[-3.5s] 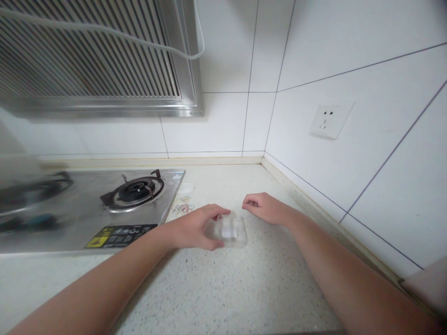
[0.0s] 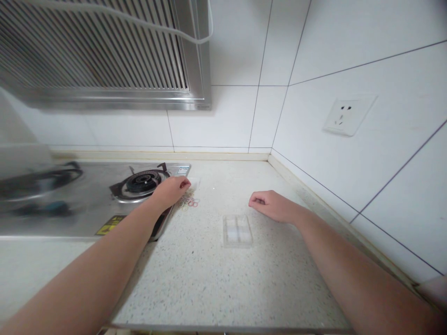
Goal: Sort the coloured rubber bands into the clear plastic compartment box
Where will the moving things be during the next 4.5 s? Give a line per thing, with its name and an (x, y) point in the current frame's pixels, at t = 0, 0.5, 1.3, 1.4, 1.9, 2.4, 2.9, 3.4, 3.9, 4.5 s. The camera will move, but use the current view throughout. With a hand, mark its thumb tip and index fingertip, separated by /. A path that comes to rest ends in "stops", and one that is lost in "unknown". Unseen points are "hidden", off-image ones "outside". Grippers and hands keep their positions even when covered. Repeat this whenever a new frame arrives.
yellow rubber band: hidden hidden (229, 205) (229, 205) (229, 207) (233, 209) (231, 221) stops
left hand: (190, 185)/(189, 187) (203, 187)/(202, 190) (230, 204)/(228, 206) (230, 204)/(227, 206) (231, 203)/(228, 207) (233, 210)/(230, 208) (228, 220)/(231, 221) (227, 215)/(230, 216) (198, 184)/(199, 184) (190, 192)/(190, 193)

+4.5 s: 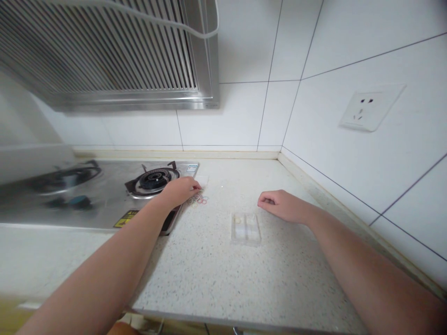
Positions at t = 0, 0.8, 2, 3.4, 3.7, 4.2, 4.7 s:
pale whitish rubber band: hidden hidden (243, 200) (260, 195) (252, 210) (252, 220) (251, 221)
left hand: (199, 190)/(199, 191) (202, 186)/(201, 188) (242, 198)/(240, 200) (234, 210)/(235, 213) stops
right hand: (261, 205)/(262, 209) (260, 205)/(261, 209) (244, 201)/(244, 204) (260, 196)/(259, 200) (254, 208)/(254, 210) (256, 220)/(255, 222) (255, 217)/(256, 219)

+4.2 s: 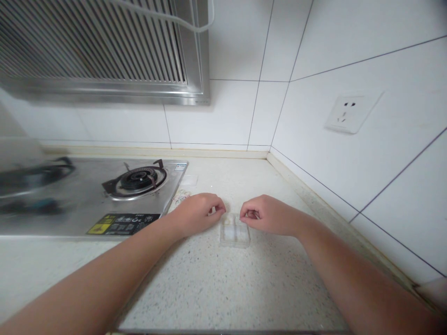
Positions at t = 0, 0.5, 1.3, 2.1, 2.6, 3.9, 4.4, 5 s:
left hand: (222, 212)/(224, 214) (221, 212)/(224, 214) (187, 182)/(187, 183) (187, 191)/(185, 193) (189, 187)/(186, 189) (228, 198)/(227, 195) (233, 203)/(228, 202) (232, 201)/(232, 203)
right hand: (244, 220)/(244, 222) (244, 217)/(244, 219) (248, 207)/(248, 211) stops

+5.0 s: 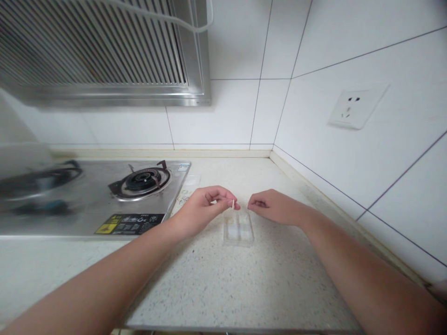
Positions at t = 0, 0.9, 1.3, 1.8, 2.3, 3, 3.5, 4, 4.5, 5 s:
cream rubber band: (233, 204) (231, 206) (238, 208) (235, 222) (232, 235) stops
left hand: (235, 200)/(235, 203) (235, 203)/(234, 204) (236, 206)/(233, 206) (234, 217)/(234, 218) (229, 234)/(234, 234) (225, 213)/(227, 214) (213, 193)/(213, 195) (193, 185)/(192, 187) (197, 201)/(196, 200) (201, 201)/(200, 202)

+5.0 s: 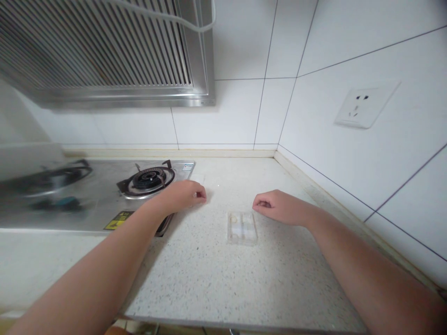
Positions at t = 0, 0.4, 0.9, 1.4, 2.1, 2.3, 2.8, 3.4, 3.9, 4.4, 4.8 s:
pink-red rubber band: (204, 199) (230, 205) (239, 205) (241, 204) (252, 201) (253, 202) (250, 202) (249, 200) (247, 231) stops
left hand: (205, 200)/(204, 201) (227, 206)/(229, 207) (241, 207)/(239, 208) (241, 207)/(238, 207) (233, 215)/(233, 216) (231, 215)/(231, 216) stops
right hand: (256, 209)/(258, 212) (254, 209)/(254, 213) (242, 208)/(241, 211) (242, 206)/(243, 208) (247, 201)/(245, 204) (248, 202)/(245, 204) (249, 203)/(249, 207) (251, 204)/(253, 208) (250, 231)/(251, 233) (254, 234)/(265, 236) (251, 219)/(260, 223)

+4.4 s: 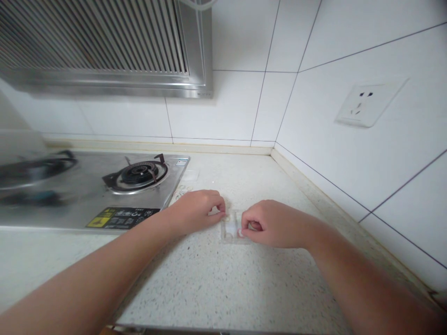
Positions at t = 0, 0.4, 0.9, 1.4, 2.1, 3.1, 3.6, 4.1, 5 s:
small pale rubber band: hidden hidden hidden hidden hidden hidden (218, 191) (233, 200) (231, 198)
left hand: (223, 214)/(222, 214) (223, 213)/(223, 213) (197, 176)/(197, 174) (187, 197)/(185, 192) (182, 194)/(182, 195) (183, 185)/(181, 185) (218, 191)/(216, 194) (232, 198)/(231, 202) (230, 196)/(229, 200)
right hand: (249, 233)/(259, 235) (245, 218)/(255, 222) (251, 205)/(254, 211) (252, 205)/(254, 209) (252, 205)/(254, 209) (253, 206)/(255, 210) (246, 207)/(245, 209) (236, 202)/(236, 204) (232, 201)/(233, 205)

